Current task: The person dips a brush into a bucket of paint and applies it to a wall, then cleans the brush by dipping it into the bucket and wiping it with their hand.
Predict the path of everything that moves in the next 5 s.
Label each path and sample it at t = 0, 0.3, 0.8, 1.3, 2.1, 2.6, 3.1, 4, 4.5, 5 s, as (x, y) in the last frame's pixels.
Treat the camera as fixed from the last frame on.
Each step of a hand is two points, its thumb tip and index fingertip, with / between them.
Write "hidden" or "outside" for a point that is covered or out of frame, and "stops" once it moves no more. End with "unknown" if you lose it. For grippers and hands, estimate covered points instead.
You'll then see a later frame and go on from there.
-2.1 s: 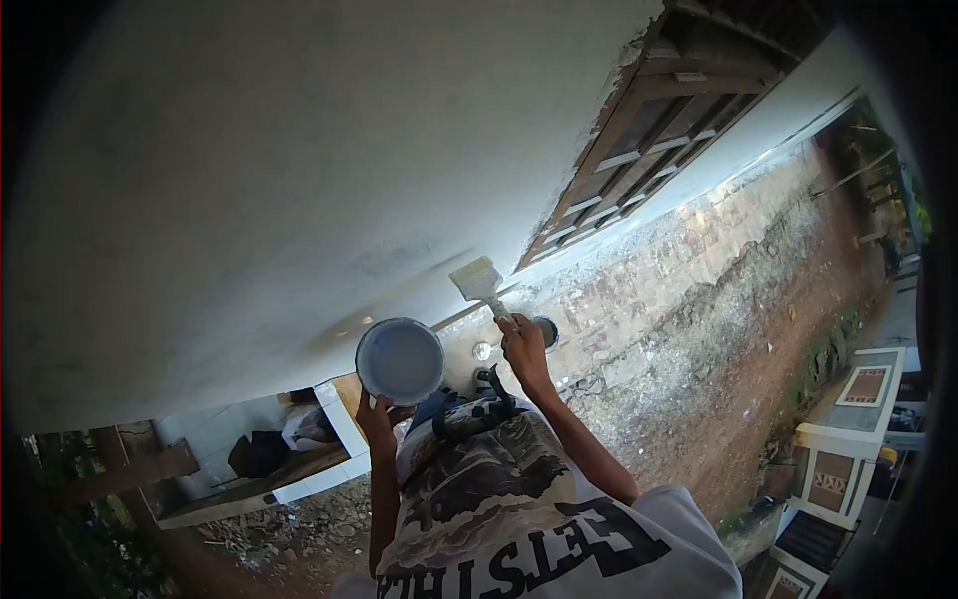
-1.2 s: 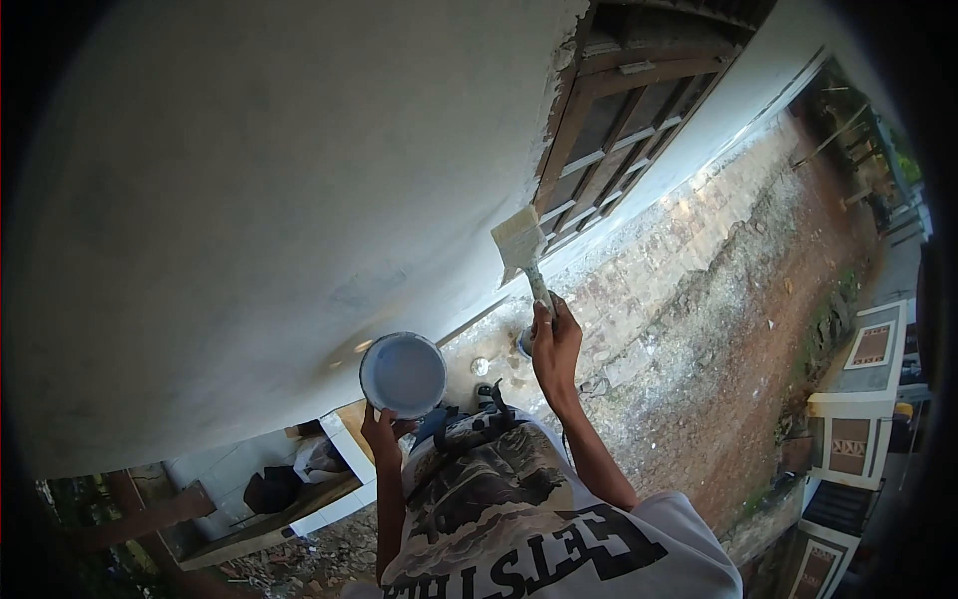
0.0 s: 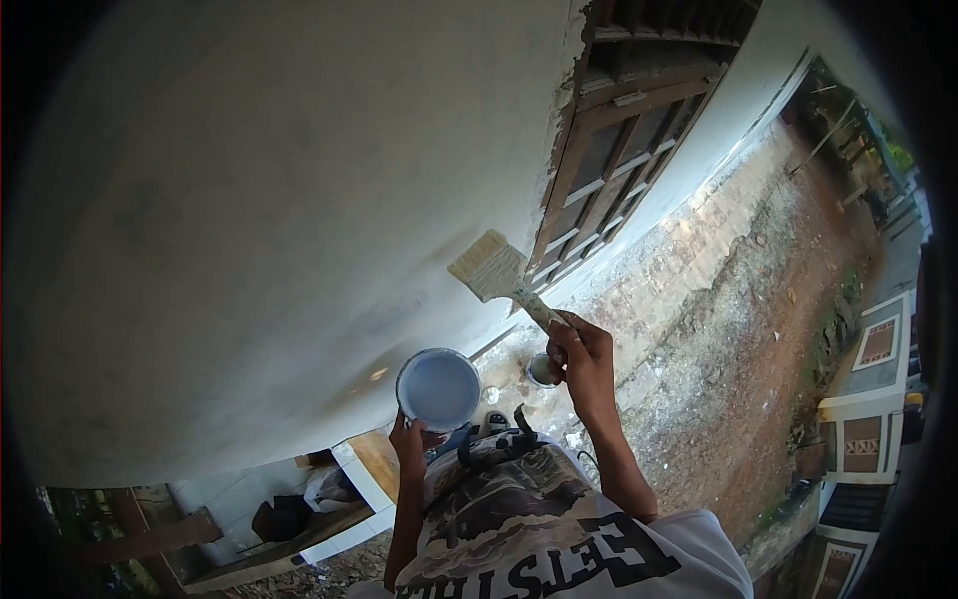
wide paint brush: (509, 283) (501, 297) (495, 370) (488, 376) (515, 362) (508, 362) (517, 355) (587, 365) (606, 373) (604, 375)
small blue paint bucket: (439, 389) (440, 384) (472, 373) (498, 369) (504, 366) (509, 367) (505, 360) (574, 365) (602, 379) (599, 379)
left hand: (423, 423)/(412, 404) (421, 418)/(410, 396) (446, 402)/(436, 377) (466, 389)/(461, 362) (473, 380)/(474, 361) (477, 381)/(477, 360) (475, 378)/(475, 358) (546, 378)/(543, 360) (575, 388)/(573, 370) (571, 389)/(568, 371)
right hand: (559, 320)/(545, 326) (549, 336)/(540, 330) (496, 398)/(507, 395) (498, 391)/(505, 392) (537, 396)/(528, 395) (520, 383)/(515, 387) (538, 391)/(528, 391) (606, 391)/(596, 396) (624, 403)/(614, 403) (623, 406)/(613, 405)

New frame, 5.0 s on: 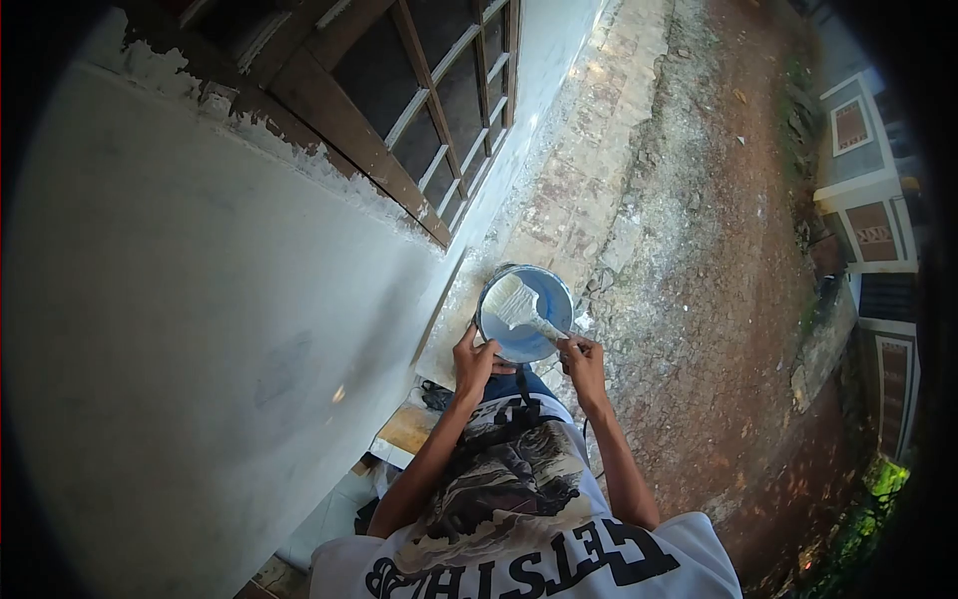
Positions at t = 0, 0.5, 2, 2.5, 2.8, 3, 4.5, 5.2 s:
wide paint brush: (525, 311) (513, 313) (495, 282) (455, 296) (442, 304) (441, 302) (349, 256) (121, 229)
small blue paint bucket: (525, 314) (517, 313) (459, 289) (427, 294) (413, 299) (410, 299) (388, 297) (392, 309)
left hand: (496, 344)/(488, 321) (487, 345)/(478, 319) (433, 338)/(423, 304) (396, 343)/(394, 306) (383, 348)/(383, 312) (379, 348)/(380, 313) (368, 348)/(359, 312) (377, 355)/(368, 323)
right hand: (562, 340)/(552, 339) (553, 341)/(543, 338) (556, 320)/(543, 327) (515, 339)/(503, 346) (503, 351)/(498, 366) (502, 351)/(496, 365) (452, 279)/(437, 272) (241, 320)/(135, 280)

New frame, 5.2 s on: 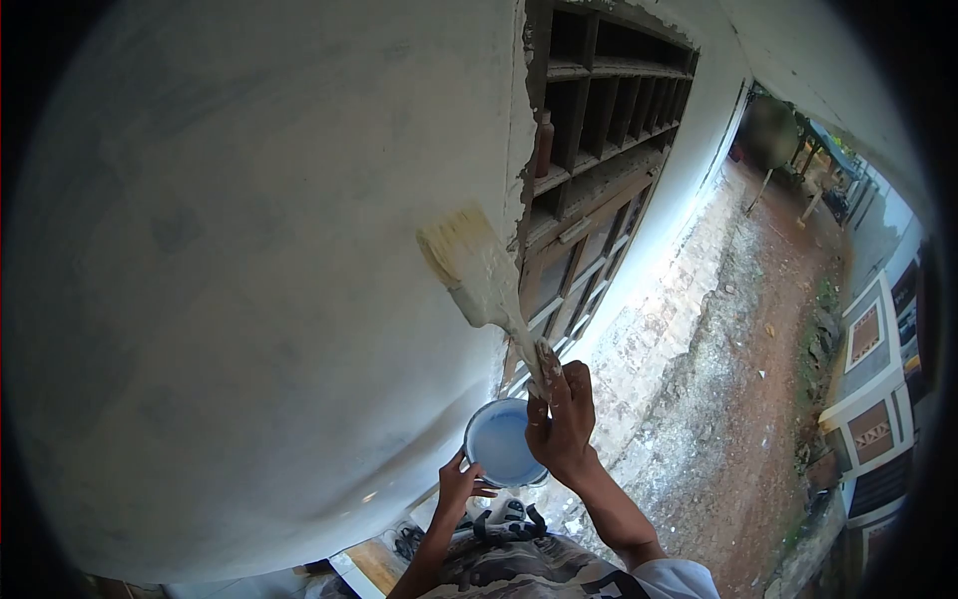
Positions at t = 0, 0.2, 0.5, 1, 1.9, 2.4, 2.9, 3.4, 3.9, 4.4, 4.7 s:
wide paint brush: (494, 299) (473, 296) (468, 328) (507, 306) (483, 323) (515, 355) (523, 343) (485, 280) (512, 274) (530, 254) (484, 339)
right hand: (532, 398)/(542, 345) (488, 384)/(492, 353) (483, 403)/(482, 372) (533, 362)/(526, 349) (511, 360)/(498, 371) (563, 399)/(568, 372) (568, 373)/(575, 353) (514, 260)/(515, 233) (576, 289)/(582, 267) (578, 330)/(583, 291) (513, 402)/(515, 374)

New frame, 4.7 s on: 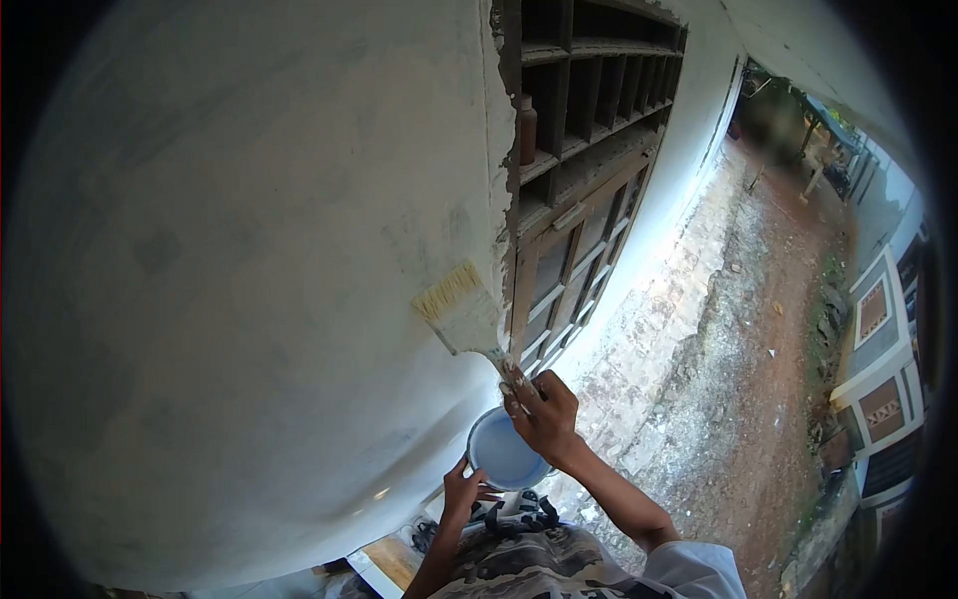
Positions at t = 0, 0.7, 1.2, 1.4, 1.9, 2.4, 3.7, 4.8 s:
wide paint brush: (477, 334) (529, 392) (522, 434) (515, 439) (532, 422) (518, 426) (487, 266) (484, 262)
small blue paint bucket: (507, 449) (508, 443) (521, 437) (530, 437) (524, 435) (521, 432) (504, 439) (504, 442)
right hand: (510, 397)/(510, 368) (576, 424)/(569, 415) (535, 441)/(540, 448) (525, 439)/(530, 445) (544, 431)/(547, 440) (520, 424)/(522, 433) (564, 232)/(539, 270) (570, 235)/(587, 247)

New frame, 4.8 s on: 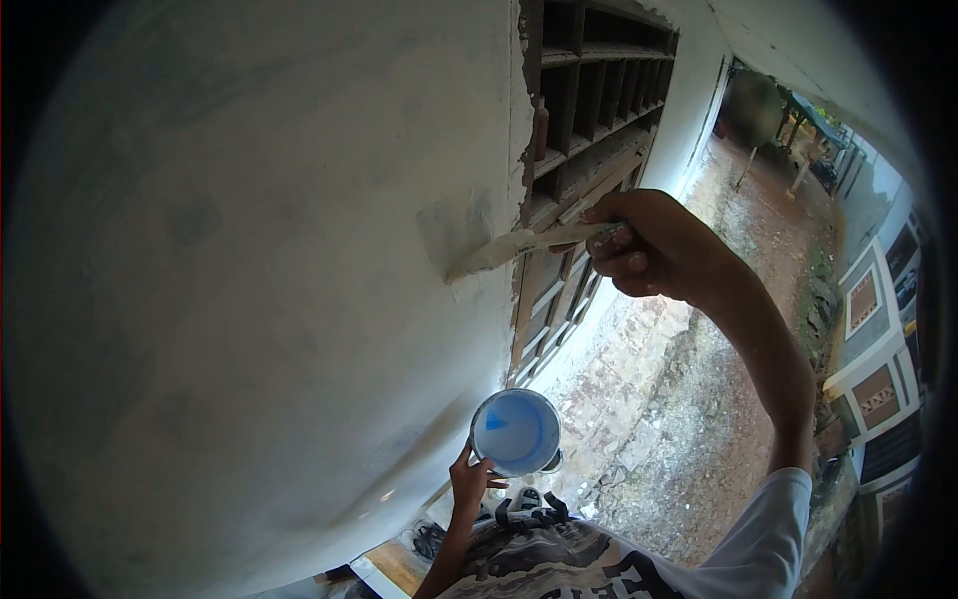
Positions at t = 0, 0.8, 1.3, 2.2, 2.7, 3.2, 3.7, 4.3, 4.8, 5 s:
wide paint brush: (516, 244) (503, 287) (567, 146) (485, 285) (490, 361) (469, 285) (505, 388) (514, 344) (457, 373) (469, 356)
small blue paint bucket: (515, 433) (514, 435) (512, 438) (512, 439) (513, 439) (513, 437) (513, 437) (510, 436) (490, 445) (504, 439)
right hand: (594, 218)/(610, 228) (583, 270)/(573, 296) (721, 184)/(653, 192) (575, 285)/(563, 316) (578, 390)/(551, 395) (590, 314)/(574, 346) (560, 410)/(545, 420) (598, 395)/(566, 382) (510, 407)/(487, 407) (562, 419)/(524, 399)

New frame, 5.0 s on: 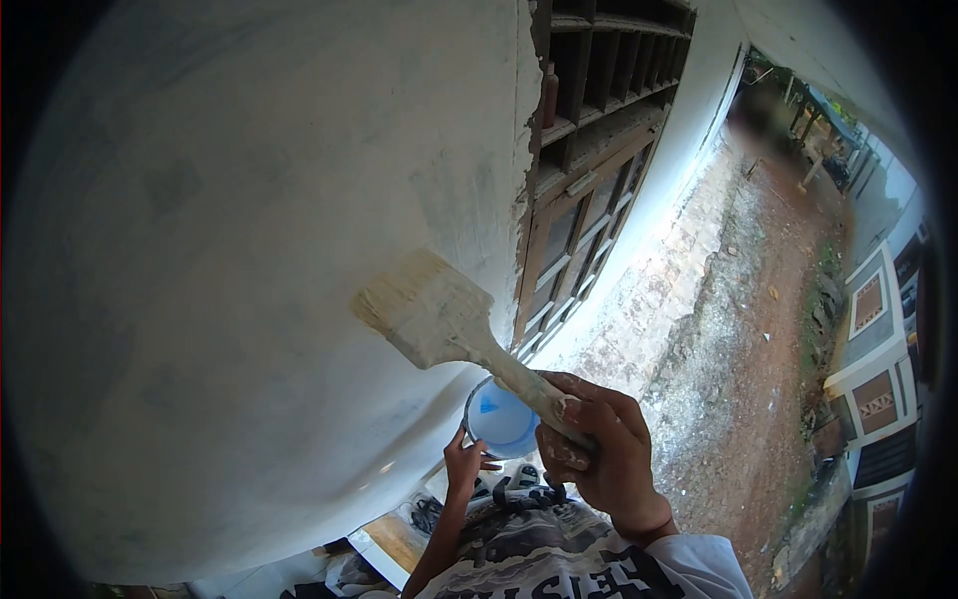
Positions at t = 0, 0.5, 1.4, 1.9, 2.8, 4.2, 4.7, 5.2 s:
wide paint brush: (465, 334) (537, 415) (524, 399) (540, 356) (461, 274) (535, 333) (554, 349) (552, 375)
small blue paint bucket: (503, 418) (509, 408) (522, 401) stops
right hand: (563, 406)/(523, 382) (567, 433)/(567, 431) (558, 415)/(554, 425) (588, 402)/(571, 389) (469, 351)/(482, 320) (551, 410)/(556, 384) (586, 401)/(574, 406) (591, 411)/(571, 410)

